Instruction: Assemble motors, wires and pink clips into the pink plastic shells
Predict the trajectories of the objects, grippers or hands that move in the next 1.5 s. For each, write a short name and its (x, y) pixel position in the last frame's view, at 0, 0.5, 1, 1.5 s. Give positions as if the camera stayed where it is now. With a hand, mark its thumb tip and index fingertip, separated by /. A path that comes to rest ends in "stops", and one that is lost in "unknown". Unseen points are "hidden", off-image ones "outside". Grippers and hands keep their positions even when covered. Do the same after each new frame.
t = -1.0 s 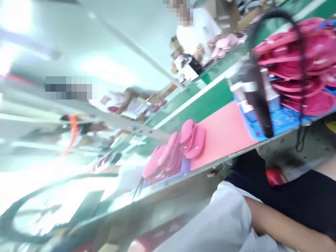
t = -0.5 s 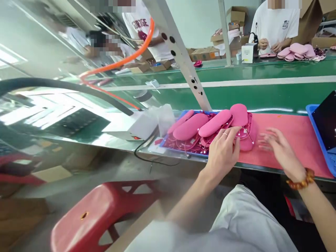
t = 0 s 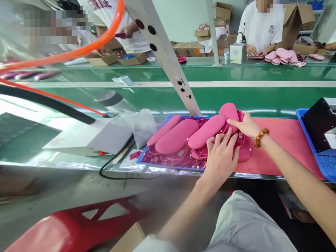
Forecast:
stack of pink plastic shells with wires: (241, 127) (248, 128) (283, 167) (290, 176)
left hand: (236, 145)/(237, 134) (239, 140)/(235, 126) (273, 152)/(274, 158) (279, 159)/(279, 164)

